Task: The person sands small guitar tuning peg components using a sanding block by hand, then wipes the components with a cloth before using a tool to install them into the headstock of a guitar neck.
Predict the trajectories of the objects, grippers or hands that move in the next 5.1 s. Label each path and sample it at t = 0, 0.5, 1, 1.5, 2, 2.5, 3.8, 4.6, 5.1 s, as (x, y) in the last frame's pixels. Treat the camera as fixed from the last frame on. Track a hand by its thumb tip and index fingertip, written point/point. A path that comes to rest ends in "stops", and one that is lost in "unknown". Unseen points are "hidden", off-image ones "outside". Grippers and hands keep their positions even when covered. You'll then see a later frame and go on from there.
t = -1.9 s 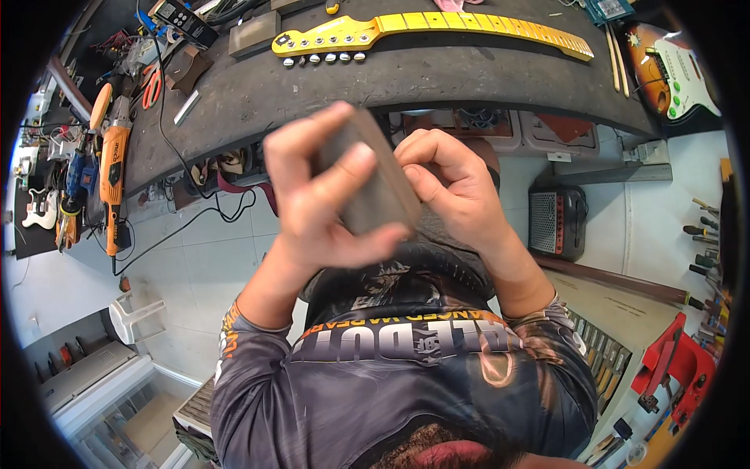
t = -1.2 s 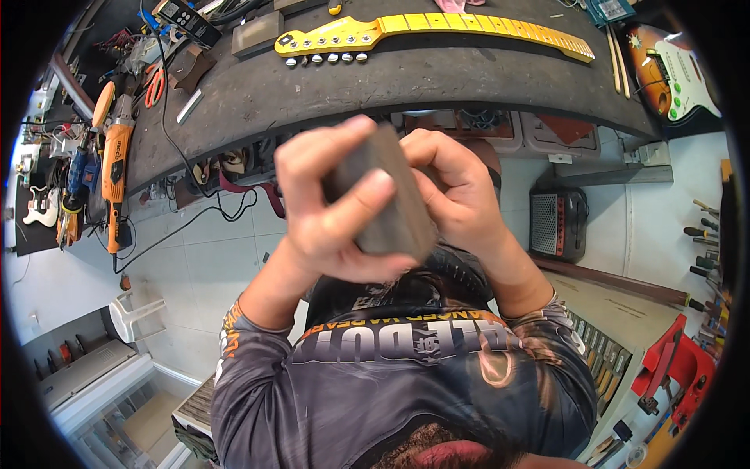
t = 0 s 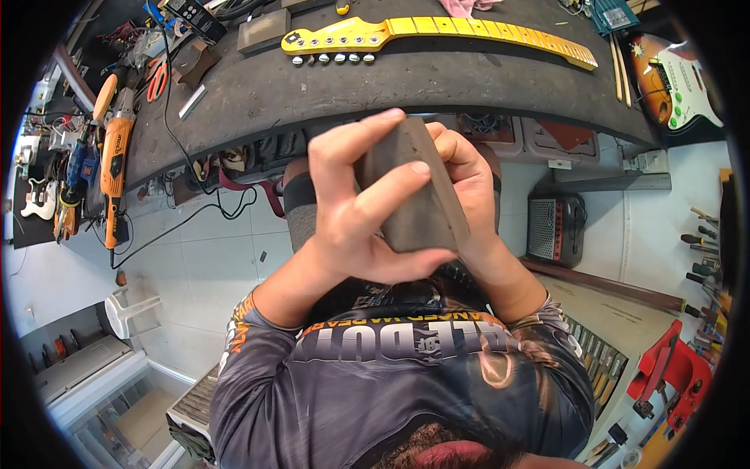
gray-brown sanding block: (414, 191) (383, 147) (372, 145) (349, 129) (346, 131) (349, 134) (355, 127) (325, 148) (404, 186)
small metal tuning peg bushing: hidden hidden hidden (427, 159) (410, 167) (408, 168) (427, 158) (394, 178) hidden
left hand: (445, 242)/(419, 152) (426, 184)/(382, 101) (430, 191)/(378, 104) (393, 149)/(324, 83) (398, 158)/(310, 85) (396, 151)/(323, 85) (407, 155)/(325, 76) (385, 159)/(285, 102) (430, 220)/(382, 121)
right hand: (419, 163)/(419, 163) (429, 167)/(426, 165) (433, 160)/(430, 159) (443, 162)/(438, 159) (421, 172)/(420, 159) (414, 172)/(414, 160) (445, 158)/(440, 152) (397, 185)/(405, 171) (423, 172)/(437, 173)

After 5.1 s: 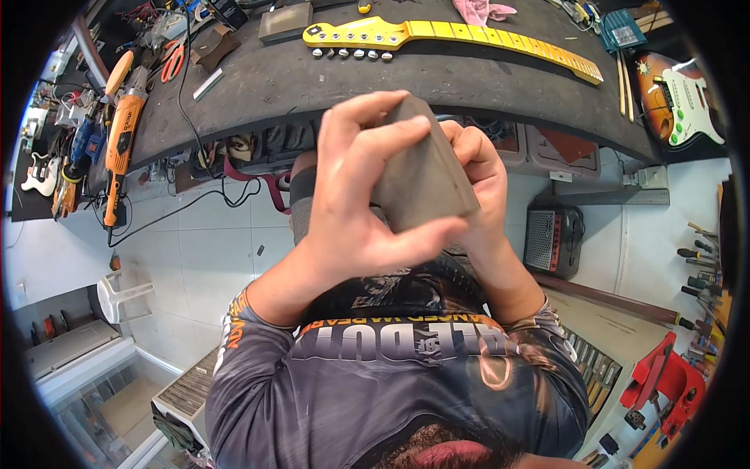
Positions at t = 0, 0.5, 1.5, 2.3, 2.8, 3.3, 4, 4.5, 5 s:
gray-brown sanding block: (422, 170) (284, 67) (263, 65) (262, 69) (266, 66) outside outside stops
pink cloth: (479, 11) (479, 11) (479, 11) (479, 11) outside (481, 36) (409, 92) (409, 132) (421, 100)
left hand: (443, 206)/(406, 107) (308, 61)/(273, 41) (280, 57)/(249, 47) (279, 61)/(247, 49) (283, 61)/(252, 47) outside (399, 62)/(406, 54) (393, 100)/(404, 88) (327, 59)/(331, 56)
right hand: (438, 162)/(450, 165) (467, 70)/(468, 68) (405, 41)/(404, 36) (395, 33)/(408, 29) outside (498, 28)/(492, 30) (418, 66)/(406, 66) (426, 109)/(419, 107) (408, 46)/(410, 37)

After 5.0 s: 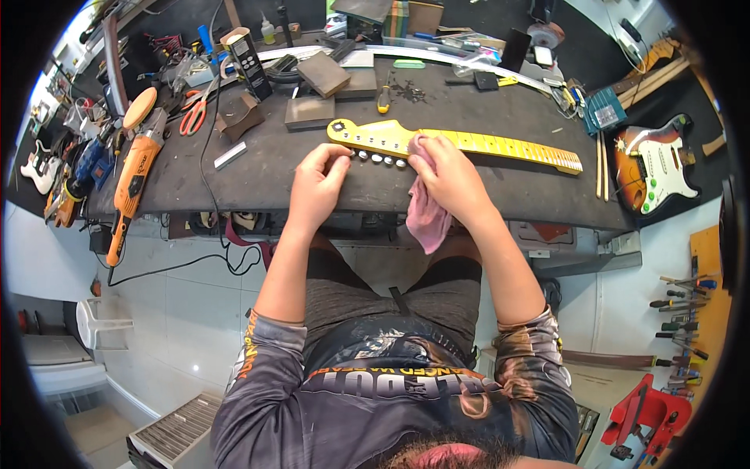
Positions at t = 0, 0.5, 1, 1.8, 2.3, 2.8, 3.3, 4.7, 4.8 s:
pink cloth: (425, 205) (428, 195) (420, 198) (413, 188) (338, 177) (286, 150) (281, 153) stops
left hand: (347, 157)/(349, 153) (350, 160)/(351, 156) (357, 165)/(355, 162) (359, 164)/(357, 163) (308, 147)/(306, 127) (280, 126)/(285, 120) (275, 122)/(284, 121) stops
right hand: (419, 154)/(421, 143) (420, 147)/(419, 153) (403, 143)/(415, 142) (398, 136)/(404, 133) (357, 133)/(352, 129) stops

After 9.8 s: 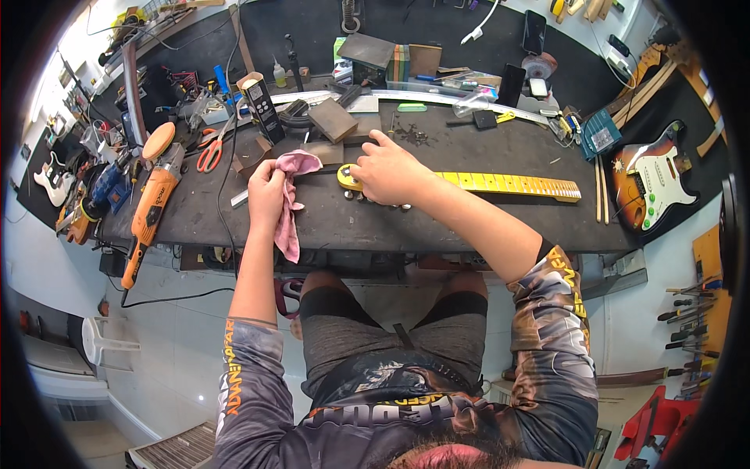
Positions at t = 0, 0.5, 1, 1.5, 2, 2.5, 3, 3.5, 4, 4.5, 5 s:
right hand: (366, 179)/(367, 172) (379, 177)/(382, 171) (379, 177)/(384, 173) (379, 179)/(383, 173) (394, 180)/(393, 175) stops

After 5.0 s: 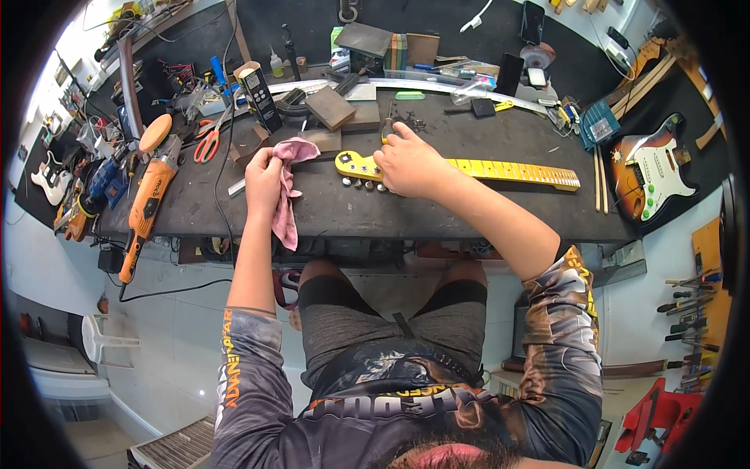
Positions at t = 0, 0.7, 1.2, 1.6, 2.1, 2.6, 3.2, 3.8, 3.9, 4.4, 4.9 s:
right hand: (388, 167)/(391, 161) (407, 171)/(406, 166) (401, 170)/(406, 166) (401, 166)/(404, 160) (407, 168)/(411, 162) (416, 168)/(418, 165) stops

